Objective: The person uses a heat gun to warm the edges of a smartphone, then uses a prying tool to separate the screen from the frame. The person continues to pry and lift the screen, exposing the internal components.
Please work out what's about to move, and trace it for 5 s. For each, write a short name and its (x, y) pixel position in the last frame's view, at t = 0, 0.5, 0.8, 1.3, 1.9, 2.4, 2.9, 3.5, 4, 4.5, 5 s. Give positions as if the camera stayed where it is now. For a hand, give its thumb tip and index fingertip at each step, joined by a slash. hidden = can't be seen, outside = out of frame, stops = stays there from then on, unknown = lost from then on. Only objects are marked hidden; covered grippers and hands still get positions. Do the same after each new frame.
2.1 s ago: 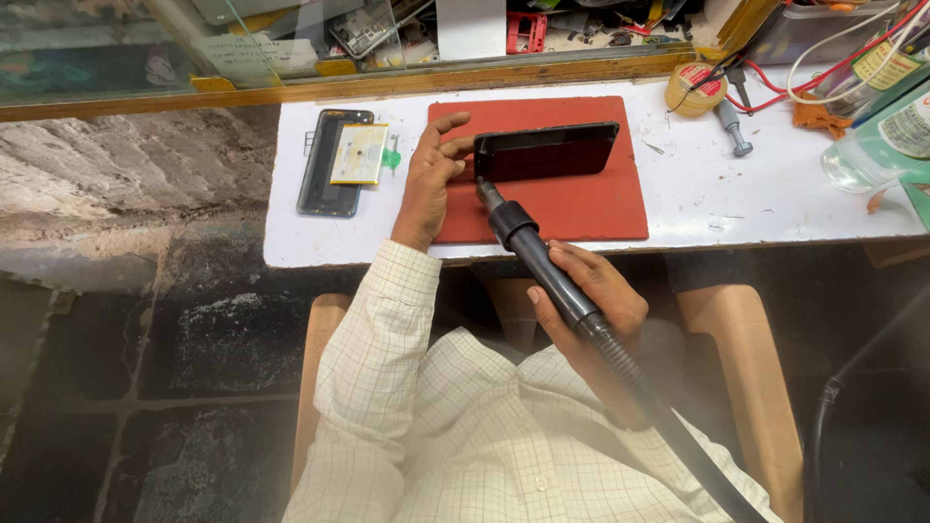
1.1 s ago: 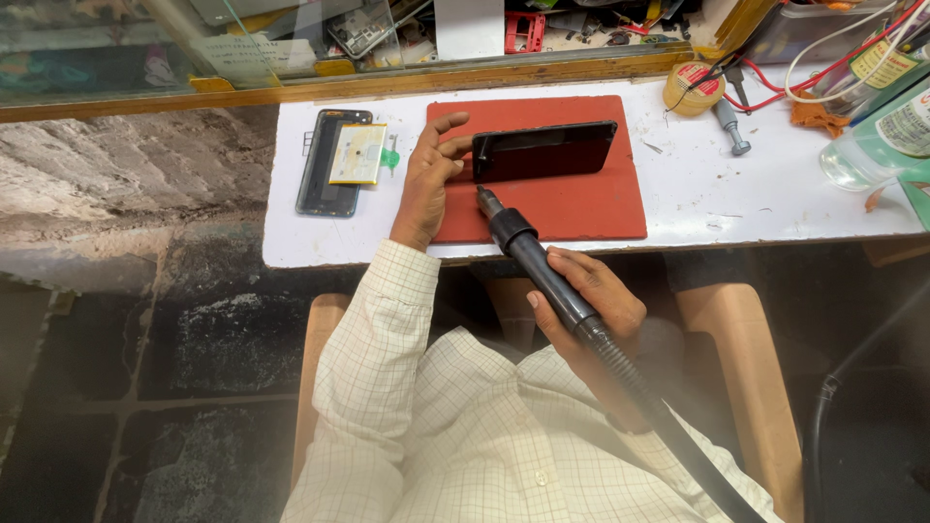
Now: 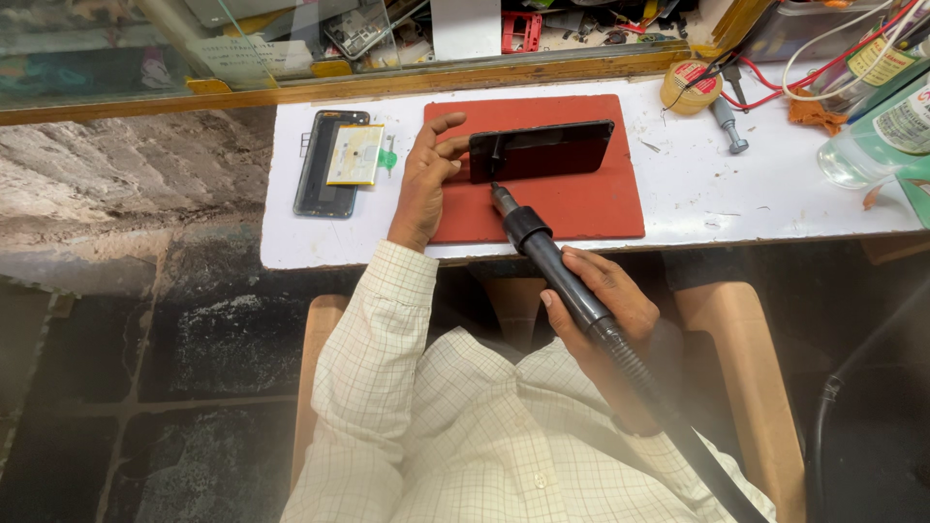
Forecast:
black heat gun with hose: (552, 263) (564, 262) (574, 261) (584, 258) (600, 258) (613, 258) (625, 255) (647, 250) (657, 234) (664, 219) (662, 222)
left hand: (453, 168)/(461, 117) (451, 170)/(459, 118) (452, 170)/(460, 118) (451, 169)/(459, 117) (451, 170)/(459, 118) (491, 173)/(485, 128) (491, 176)/(479, 125) (472, 170)/(474, 123) stops
right hand: (544, 289)/(564, 249) (560, 293)/(579, 253) (566, 291)/(588, 252) (580, 289)/(602, 251) (597, 286)/(622, 251) (607, 287)/(630, 250) (619, 282)/(642, 247) (639, 276)/(667, 245) (648, 262)/(676, 230) (654, 246)/(684, 216) (653, 247)/(685, 215)

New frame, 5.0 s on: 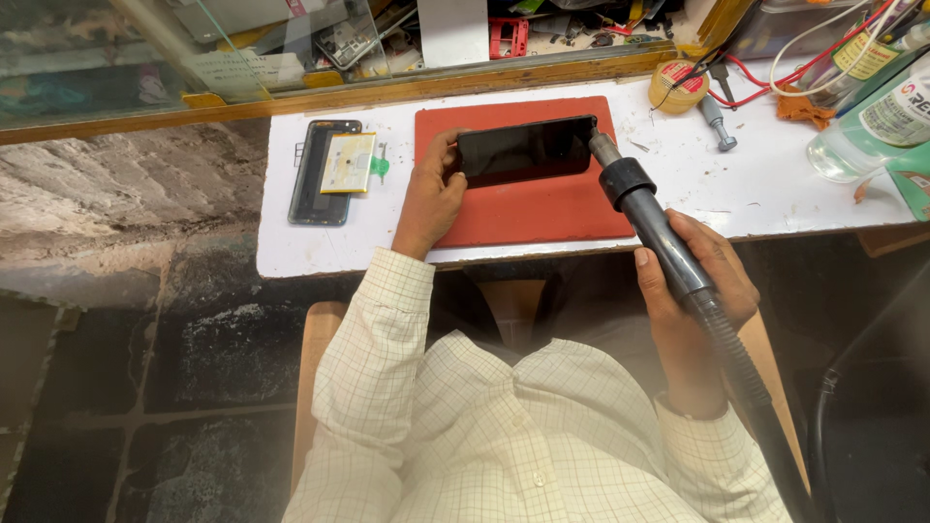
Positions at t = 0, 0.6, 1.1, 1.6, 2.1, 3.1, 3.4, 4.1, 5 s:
black heat gun with hose: (650, 222) (647, 217) (638, 218) (621, 222) (603, 225) (579, 227) (573, 228) (555, 229) (522, 235)
right hand: (641, 247)/(671, 215) (640, 244)/(670, 212) (629, 246)/(659, 213) (613, 249)/(641, 215) (598, 253)/(625, 216) (577, 257)/(600, 219) (570, 259)/(594, 219) (556, 263)/(575, 219) (521, 264)/(539, 223)

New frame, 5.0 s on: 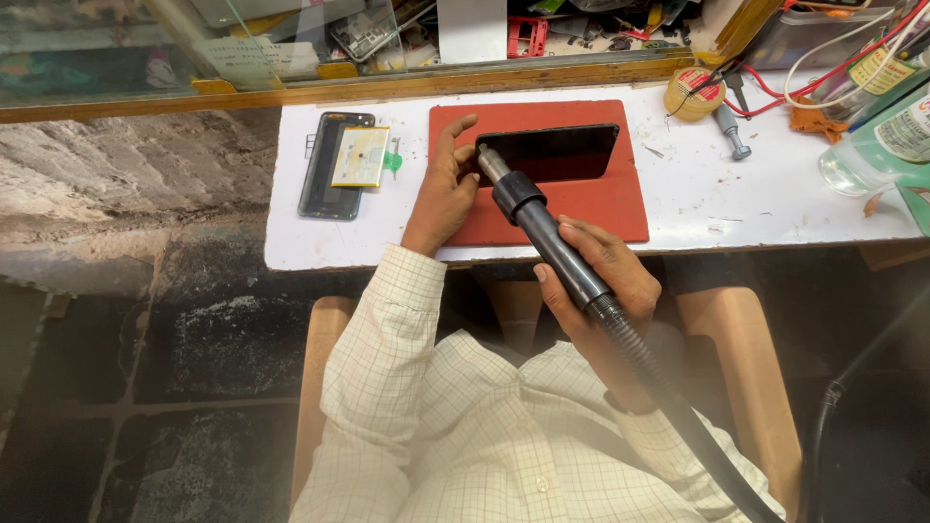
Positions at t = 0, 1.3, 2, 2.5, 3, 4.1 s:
black heat gun with hose: (543, 235) (539, 259) (539, 268) (555, 266) (566, 266) (598, 262)
left hand: (473, 179)/(475, 117) (466, 179)/(487, 133) stops
right hand: (541, 265)/(562, 224) (535, 285)/(555, 245) (533, 295)/(553, 253) (551, 295)/(571, 257) (562, 299)/(581, 259) (594, 296)/(618, 258)

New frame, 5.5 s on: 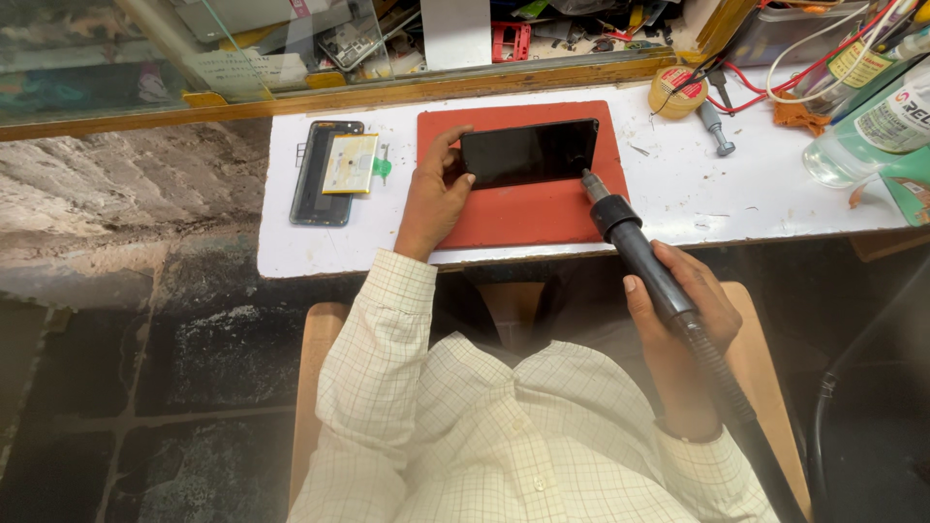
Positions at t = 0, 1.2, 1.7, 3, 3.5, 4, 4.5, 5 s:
black heat gun with hose: (636, 251) (650, 218) (612, 226) (540, 238) outside outside outside outside
left hand: (473, 177)/(469, 127) (461, 181)/(473, 133) (459, 182)/(469, 131) (462, 184)/(467, 129) (460, 179)/(477, 142) stops
right hand: (632, 277)/(656, 246) (642, 244)/(670, 211) (604, 251)/(631, 216) (539, 271)/(560, 230) outside unknown

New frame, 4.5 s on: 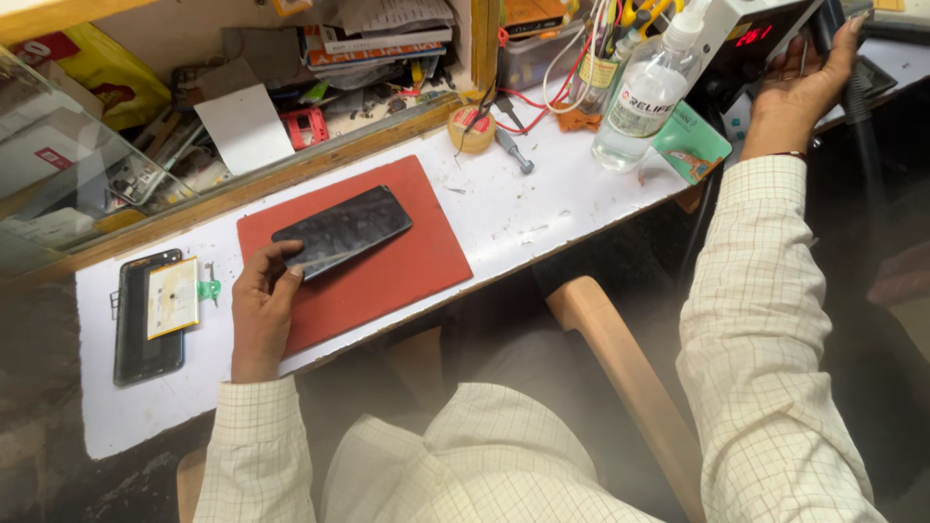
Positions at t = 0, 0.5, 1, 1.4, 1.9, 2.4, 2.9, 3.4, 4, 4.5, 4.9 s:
black smartphone: (343, 232) (343, 232) (343, 225) (290, 235) (314, 230) (314, 222) (320, 223) (319, 227) (292, 243) stops
black heat gun with hose: (834, 36) (804, 45) hidden hidden hidden hidden hidden hidden hidden hidden hidden
thin metal prying blade: (455, 189) (455, 189) (455, 189) (455, 189) (467, 235) (482, 290) (373, 192) (311, 178) stops
left hand: (300, 271)/(298, 248) (319, 273)/(297, 245) (315, 277)/(262, 220) (246, 244)/(212, 207) (303, 209)/(290, 190) (327, 221)/(293, 193) (338, 227)/(301, 200) (339, 231)/(300, 204) (249, 351)/(177, 334) outside (327, 324)/(165, 311)
right hand: (864, 22)/(846, 19) (836, 59)/(780, 65) (664, 144)/(666, 149) (467, 216)/(465, 194) (476, 242)/(467, 226) (481, 296)/(480, 286) (377, 200)/(374, 193) (307, 181)/(297, 176) (308, 186)/(298, 180) (315, 184)/(303, 180) (310, 190)/(300, 186)

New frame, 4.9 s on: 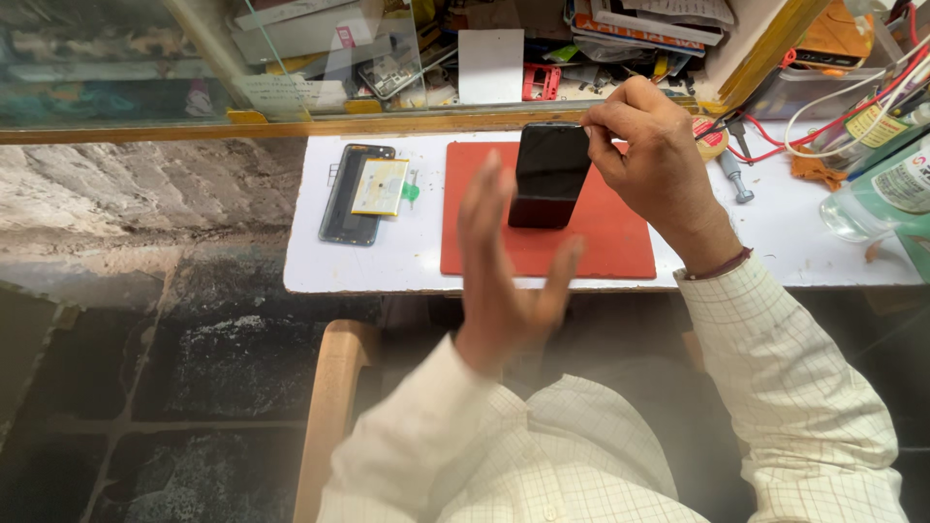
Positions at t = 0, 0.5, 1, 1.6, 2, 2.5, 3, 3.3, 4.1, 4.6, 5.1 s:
black smartphone: (551, 174) (561, 164) (568, 166) (572, 160) (570, 162) (575, 162) (572, 164) (568, 163) (570, 167) stops
thin metal prying blade: (583, 125) (581, 131) (579, 136) (579, 130) (580, 133) (582, 135) (573, 132) (572, 136) (589, 142) stops
left hand: (596, 251)/(508, 181) (601, 166)/(528, 111) (611, 168)/(552, 133) (599, 158)/(563, 130) (591, 157)/(565, 131) (610, 162)/(568, 128) (598, 154)/(567, 129) (597, 155)/(555, 144) (605, 163)/(552, 141) (606, 165)/(553, 140) (601, 166)/(563, 137)
right hand: (591, 129)/(589, 122) (594, 137)/(589, 129) (607, 126)/(592, 126) (599, 132)/(591, 120) (598, 147)/(601, 154) (601, 134)/(590, 127) (594, 138)/(583, 122) (590, 143)/(587, 133) (601, 152)/(602, 142) stops

